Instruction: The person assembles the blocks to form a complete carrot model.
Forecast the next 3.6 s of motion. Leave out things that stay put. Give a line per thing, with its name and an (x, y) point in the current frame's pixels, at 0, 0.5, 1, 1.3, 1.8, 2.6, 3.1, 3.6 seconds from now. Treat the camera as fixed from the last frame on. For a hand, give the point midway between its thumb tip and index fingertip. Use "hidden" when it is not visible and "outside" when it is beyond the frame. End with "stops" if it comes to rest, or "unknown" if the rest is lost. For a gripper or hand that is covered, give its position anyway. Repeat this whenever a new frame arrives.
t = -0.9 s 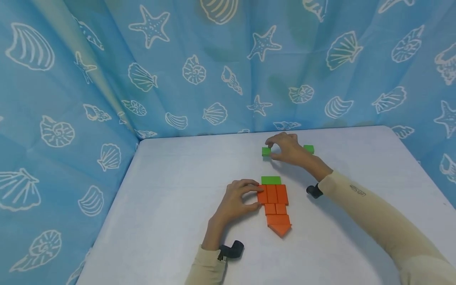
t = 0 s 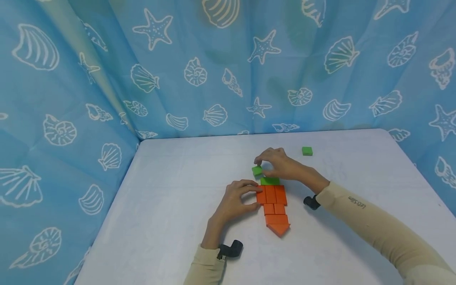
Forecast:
small green cube block: (307, 151) (307, 151) (307, 151) (307, 151) (307, 150) (302, 155) (294, 163) (288, 169)
right hand: (261, 167) (261, 171) (274, 160) (291, 152) (308, 149) (304, 154) (296, 162) (291, 167)

